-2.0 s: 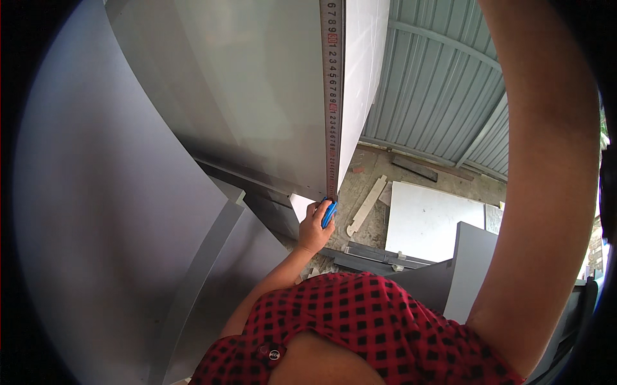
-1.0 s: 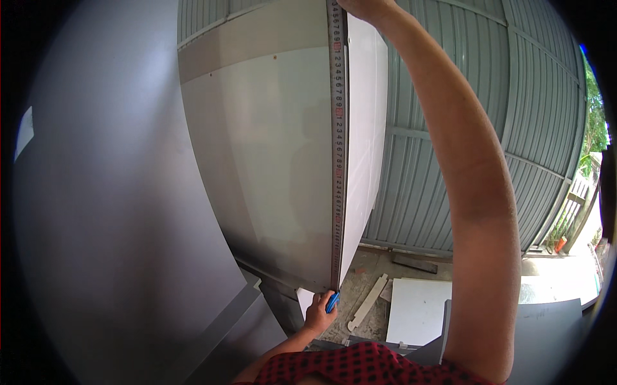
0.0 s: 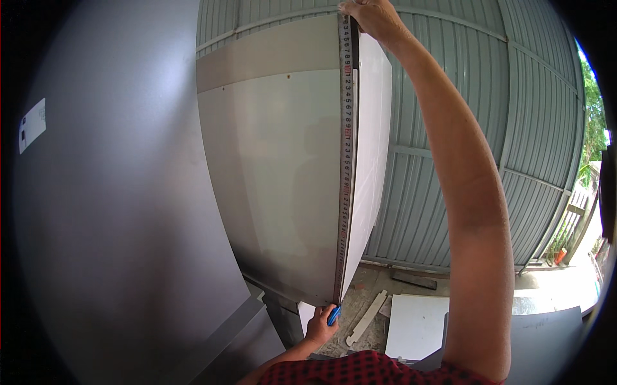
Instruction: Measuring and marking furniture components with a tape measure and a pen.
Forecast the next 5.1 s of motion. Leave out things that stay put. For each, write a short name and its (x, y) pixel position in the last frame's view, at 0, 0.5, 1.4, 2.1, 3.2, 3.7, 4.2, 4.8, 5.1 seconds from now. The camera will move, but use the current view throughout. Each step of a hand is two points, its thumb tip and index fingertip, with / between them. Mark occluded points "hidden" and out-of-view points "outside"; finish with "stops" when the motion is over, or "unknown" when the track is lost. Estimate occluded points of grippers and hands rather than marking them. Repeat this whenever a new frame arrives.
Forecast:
blue and black tape measure: (333, 316) (333, 313) (330, 315) (330, 315) (331, 315) (323, 313) (295, 291) (287, 289) (283, 292)
blue ballpoint pen: hidden hidden (367, 300) (381, 271) (324, 2) (303, 39) (270, 109) (282, 137) (294, 193)
left hand: (337, 320)/(335, 305) (335, 317)/(332, 303) (335, 320)/(333, 304) (335, 318)/(330, 305) (338, 318)/(335, 303) (335, 316)/(331, 297) (311, 300)/(284, 274) (297, 301)/(267, 273) (297, 301)/(267, 276)

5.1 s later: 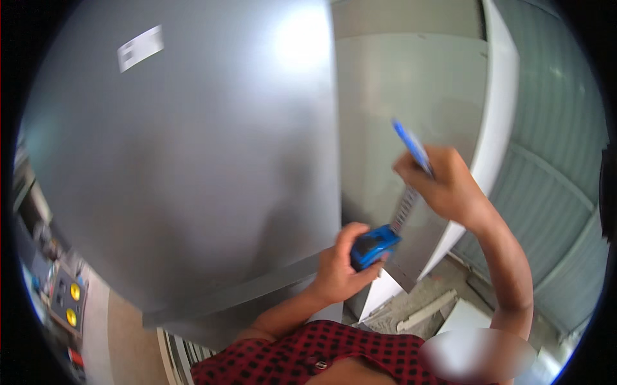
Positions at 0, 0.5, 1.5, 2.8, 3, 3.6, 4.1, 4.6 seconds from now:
blue and black tape measure: (373, 247) (377, 242) (252, 276) (410, 269) (427, 268) (448, 265) (458, 261) (461, 259)
blue ballpoint pen: (415, 149) (406, 204) (428, 208) (452, 254) (469, 253) (487, 243) (500, 238) (541, 238)
left hand: (381, 262)/(362, 227) (383, 260)/(372, 222) (232, 273)/(262, 254) (402, 277)/(416, 253) (414, 275)/(438, 254) (429, 273)/(464, 257) (439, 270)/(472, 252) (432, 272)/(462, 253)
right hand: (407, 160)/(413, 166) (383, 211)/(385, 219) (419, 211)/(417, 206) (428, 264)/(428, 266) (445, 262)/(446, 265) (464, 256)/(465, 256) (472, 254)/(477, 251) (517, 245)/(520, 243)

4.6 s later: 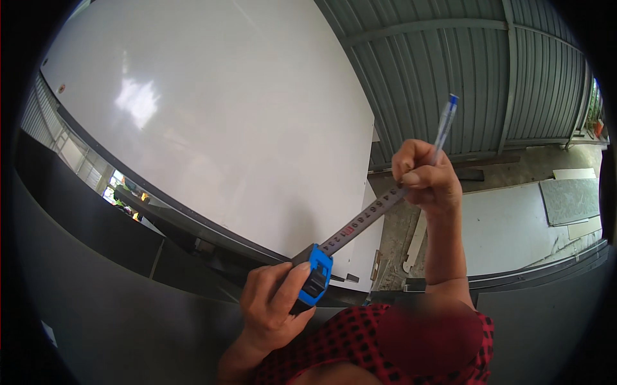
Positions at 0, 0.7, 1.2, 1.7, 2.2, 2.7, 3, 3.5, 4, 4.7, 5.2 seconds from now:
blue and black tape measure: (309, 277) (298, 297) (298, 308) (306, 309) (312, 319) (314, 316) (318, 313) (326, 308) (332, 303) (337, 302) (338, 302)
blue ballpoint pen: (443, 133) (395, 91) (390, 97) (386, 100) (384, 93) (378, 92) (377, 95) (377, 94) (376, 96) (374, 98) (380, 100)
left hand: (303, 295)/(306, 269) (298, 312)/(291, 282) (301, 325)/(286, 296) (305, 322)/(292, 310) (314, 335)/(294, 325) (314, 333)/(309, 315) (318, 329)/(326, 311) (328, 319)/(333, 304) (341, 324)/(335, 304) (347, 323)/(334, 301) (342, 317)/(331, 294)
right hand: (404, 177)/(411, 168) (379, 101)/(379, 104) (379, 99)/(377, 103) (372, 100)/(371, 103) (368, 95)/(368, 98) (370, 97)/(371, 102) (369, 99)/(369, 103) (369, 99)/(368, 101) (369, 101)/(368, 102) (367, 105)/(369, 105) (371, 107)/(375, 105)

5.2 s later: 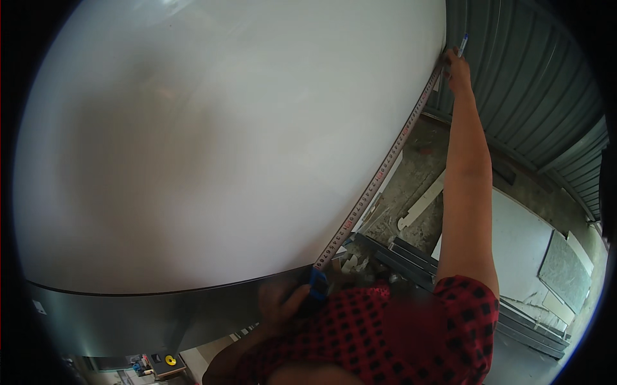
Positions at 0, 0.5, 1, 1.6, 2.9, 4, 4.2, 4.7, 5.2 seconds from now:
blue and black tape measure: (312, 289) (314, 288) (311, 288) (301, 305) (253, 315) (250, 334) (252, 344) (233, 372) (238, 348)
blue ballpoint pen: (461, 48) (470, 74) (453, 153) (327, 268) (374, 257) (224, 308) (222, 312) (227, 316) (221, 327)
left hand: (310, 306)/(306, 287) (315, 301)/(306, 282) (315, 294)/(304, 281) (305, 311)/(286, 301) (262, 324)/(239, 305) (258, 338)/(243, 329) (260, 347)/(246, 342) (234, 369)/(228, 373) (239, 348)/(234, 347)
right hand: (447, 50)/(451, 49) (450, 77)/(450, 72) (418, 165)/(417, 153) (320, 291)/(324, 279) (349, 234)/(350, 242) (210, 293)/(195, 281) (211, 301)/(193, 292) (220, 308)/(199, 298) (215, 316)/(196, 306)

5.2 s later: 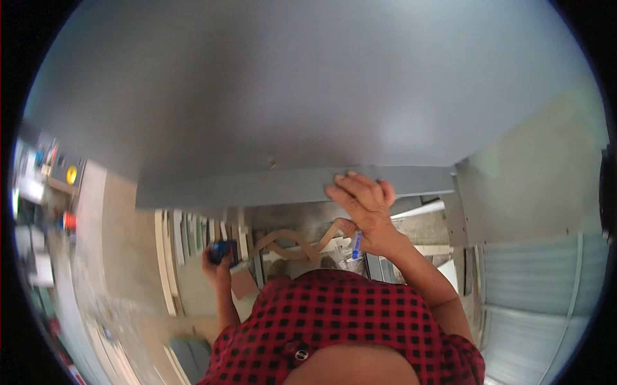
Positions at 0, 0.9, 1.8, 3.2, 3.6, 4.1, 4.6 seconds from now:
blue and black tape measure: (223, 253) hidden (188, 254) (165, 292) (151, 295) (150, 303) (143, 311)
blue ballpoint pen: (357, 245) (372, 197) (394, 219) (273, 285) (175, 214) (216, 191) (106, 181)
left hand: (228, 255)/(215, 248) (262, 232)/(261, 215) (191, 257)/(181, 249) (165, 290)/(161, 294) (150, 292)/(146, 295) (149, 301)/(146, 305) (142, 309)/(142, 313)
right hand: (339, 222)/(332, 191) (349, 184)/(340, 186) (361, 189)/(355, 187) (247, 223)/(260, 207) (171, 193)/(174, 187) (205, 179)/(221, 171) (106, 182)/(105, 177)

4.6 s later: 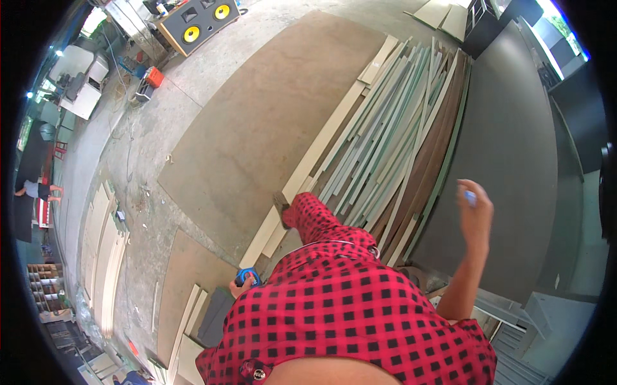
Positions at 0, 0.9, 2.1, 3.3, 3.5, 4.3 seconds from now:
blue and black tape measure: (248, 279) (196, 88) outside outside outside outside
blue ballpoint pen: (469, 197) (317, 80) (362, 3) outside outside outside
left hand: (251, 278)/(240, 277) (190, 83)/(196, 89) outside outside outside outside
right hand: (462, 195)/(461, 183) (311, 81)/(316, 87) (359, 1)/(360, 6) outside outside outside

